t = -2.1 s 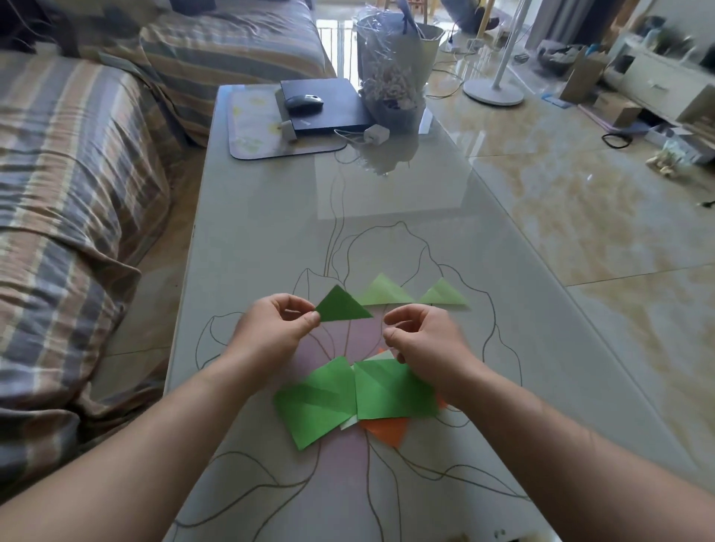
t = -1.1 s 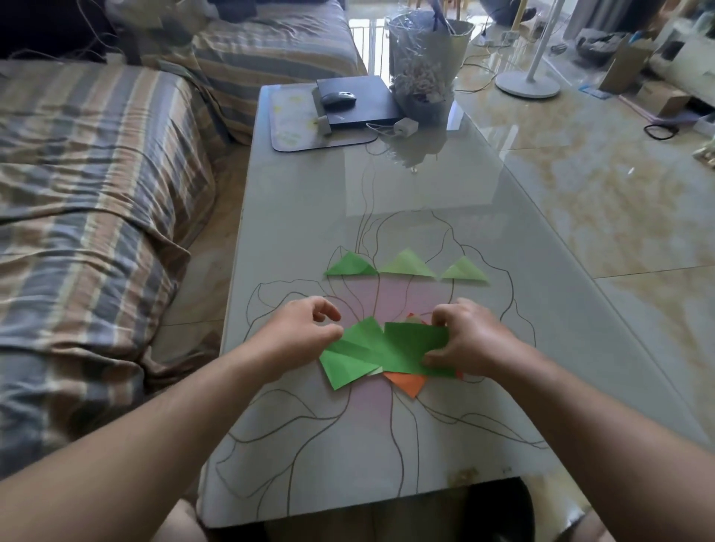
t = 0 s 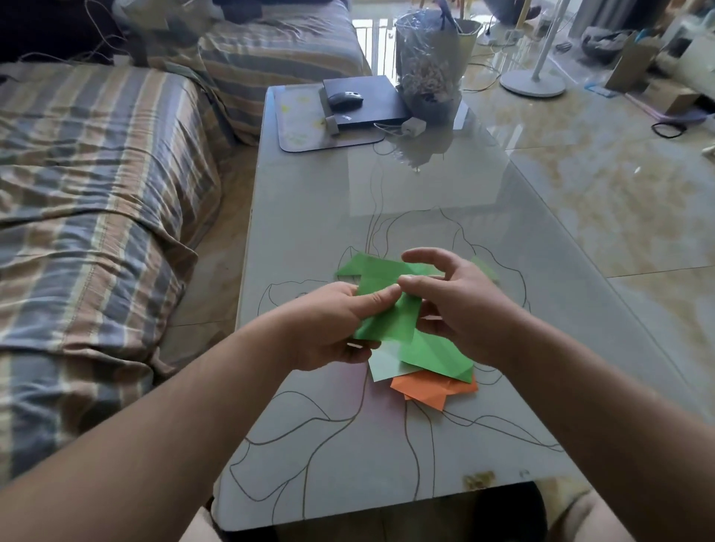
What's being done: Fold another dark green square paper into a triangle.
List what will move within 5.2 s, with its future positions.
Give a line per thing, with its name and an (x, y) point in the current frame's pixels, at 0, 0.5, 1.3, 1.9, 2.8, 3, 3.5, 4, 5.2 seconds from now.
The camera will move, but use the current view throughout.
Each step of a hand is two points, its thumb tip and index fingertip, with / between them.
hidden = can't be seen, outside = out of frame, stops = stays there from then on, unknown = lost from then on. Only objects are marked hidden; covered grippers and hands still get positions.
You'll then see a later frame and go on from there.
dark green square paper: (389, 300) (394, 290) (385, 272) (382, 256) (383, 267) (384, 261) (398, 256) (393, 258) (399, 287)
left hand: (401, 290)/(399, 317) (368, 285)/(368, 261) (380, 297)/(370, 247) (376, 284)/(378, 256) (361, 282)/(371, 240) (364, 276)/(365, 238) (379, 266)/(378, 256) (374, 265)/(369, 259) (374, 270)/(367, 253)
right hand: (398, 284)/(398, 261) (411, 263)/(405, 250) (408, 275)/(402, 254) (402, 266)/(399, 247) (395, 289)/(393, 285) (394, 271)/(396, 278) (399, 260)/(412, 265) (394, 269)/(399, 274) (397, 278)/(396, 261)

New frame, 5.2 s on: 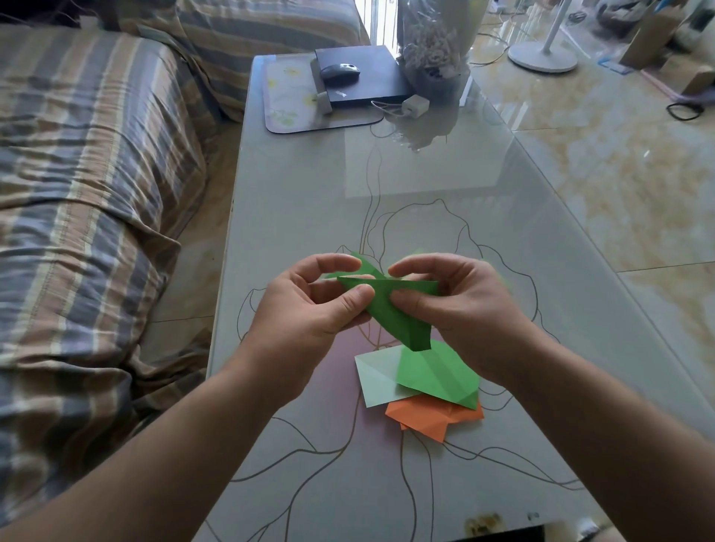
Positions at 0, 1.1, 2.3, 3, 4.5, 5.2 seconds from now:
left hand: (367, 292)/(359, 268) (361, 289)/(353, 271) (357, 287)/(345, 254) (351, 277)/(338, 252) (379, 300)/(357, 267) (390, 311)/(371, 276)
right hand: (394, 299)/(394, 279) (401, 293)/(399, 281) (402, 290)/(406, 278) (403, 289)/(404, 280) (395, 294)/(396, 289) (400, 283)/(404, 278)

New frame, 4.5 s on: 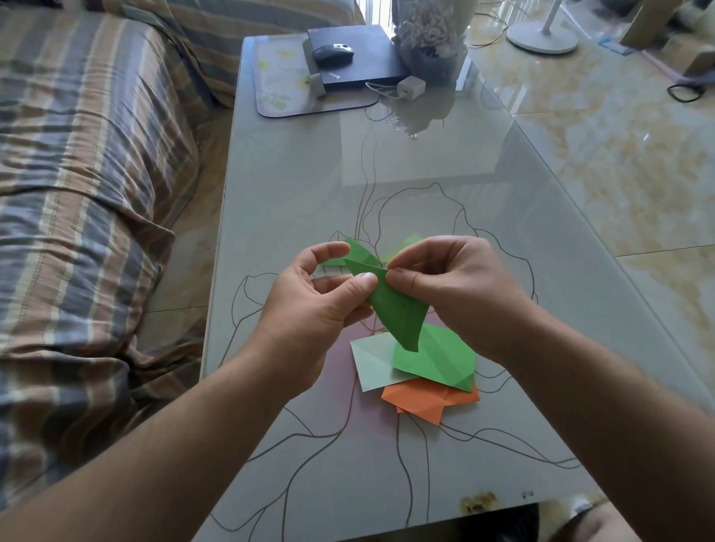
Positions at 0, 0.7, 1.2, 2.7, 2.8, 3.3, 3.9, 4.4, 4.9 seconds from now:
dark green square paper: (395, 301) (400, 293) (402, 290) (399, 306) (399, 307) (414, 356) (409, 318) (407, 300) (407, 302)
left hand: (373, 282)/(351, 250) (384, 294)/(366, 260) (389, 300)/(371, 267) (375, 290)/(380, 293) (377, 291)/(379, 293) (394, 327)/(402, 319) (386, 303)/(392, 320) (376, 297)/(382, 311) (381, 297)/(383, 310)
right hand: (390, 277)/(390, 271) (395, 266)/(399, 260) (398, 262)/(402, 258) (391, 276)/(395, 271) (392, 276)/(394, 272) (384, 288)/(386, 296) (409, 250)/(419, 257) (416, 239)/(408, 244) (380, 292)/(388, 288)

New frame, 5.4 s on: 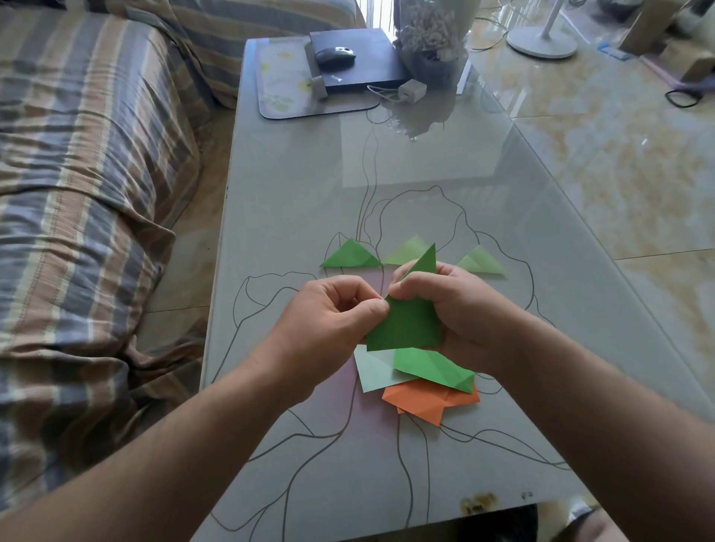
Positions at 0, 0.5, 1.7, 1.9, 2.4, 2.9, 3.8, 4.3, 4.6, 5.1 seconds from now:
dark green square paper: (409, 312) (404, 311) (396, 309) (392, 322) (384, 328) (397, 311) (412, 295) (409, 291) (402, 306) (378, 284)
left hand: (386, 303)/(385, 319) (379, 300)/(375, 319) (373, 298)/(368, 313) (378, 290)/(384, 293) (377, 288)/(380, 299) (371, 293)/(380, 308) (368, 294)/(374, 304) (364, 283)/(366, 306) (381, 323)/(384, 295) (358, 276)/(358, 272)
right hand: (388, 295)/(395, 285) (395, 276)/(402, 273) (398, 258)/(397, 272) (387, 277)/(412, 287) (380, 284)/(407, 294) (396, 267)/(414, 277) (413, 251)/(432, 261) (416, 254)/(421, 260) (399, 269)/(401, 277) (396, 271)/(398, 251)

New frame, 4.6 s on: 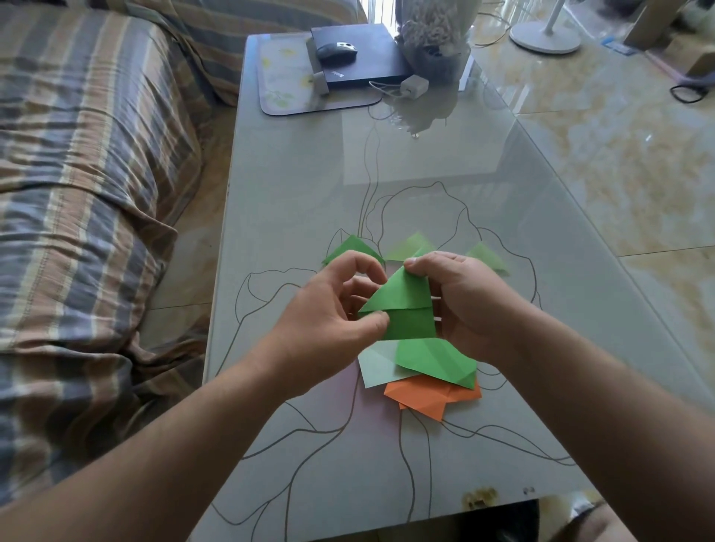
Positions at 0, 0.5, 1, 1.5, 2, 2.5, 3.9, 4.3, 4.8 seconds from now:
dark green square paper: (404, 302) (380, 279) (359, 264) (366, 264) (379, 255) (384, 249) (378, 249) (382, 250) (383, 253)
left hand: (383, 319)/(386, 290) (360, 271)/(360, 268) (327, 254)/(327, 258) (328, 270)/(347, 260) (344, 303)/(361, 268) (367, 281)/(348, 255) (375, 305)/(384, 283) (373, 302)/(382, 283) (374, 303)/(371, 271)
right hand: (401, 265)/(403, 272) (398, 267)/(400, 247) (394, 293)/(406, 260) (414, 300)/(378, 282) (389, 284)/(389, 277) (391, 269)/(410, 240) (378, 297)/(383, 302) (380, 296)/(380, 298) (386, 292)/(392, 293)

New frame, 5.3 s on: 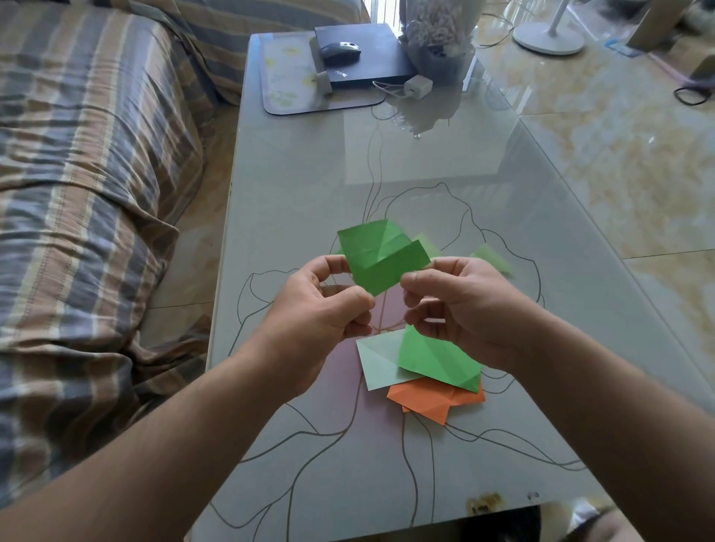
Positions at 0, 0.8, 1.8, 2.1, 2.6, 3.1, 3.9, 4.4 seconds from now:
dark green square paper: (382, 255) (375, 255) (368, 293) (386, 348) (364, 340) (360, 346) (351, 338) (351, 336)
left hand: (370, 298)/(364, 264) (360, 300)/(366, 274) (335, 273)/(355, 267) (378, 308)/(380, 262) (372, 298)/(365, 263) (375, 310)/(374, 274) (365, 314)/(364, 270) (369, 307)/(369, 282)
right hand: (397, 281)/(411, 288) (425, 265)/(428, 279) (418, 301)/(404, 300) (389, 283)/(385, 289) (385, 338)/(364, 288) (380, 318)/(376, 298) (377, 319)/(376, 314) (380, 313)/(379, 308)

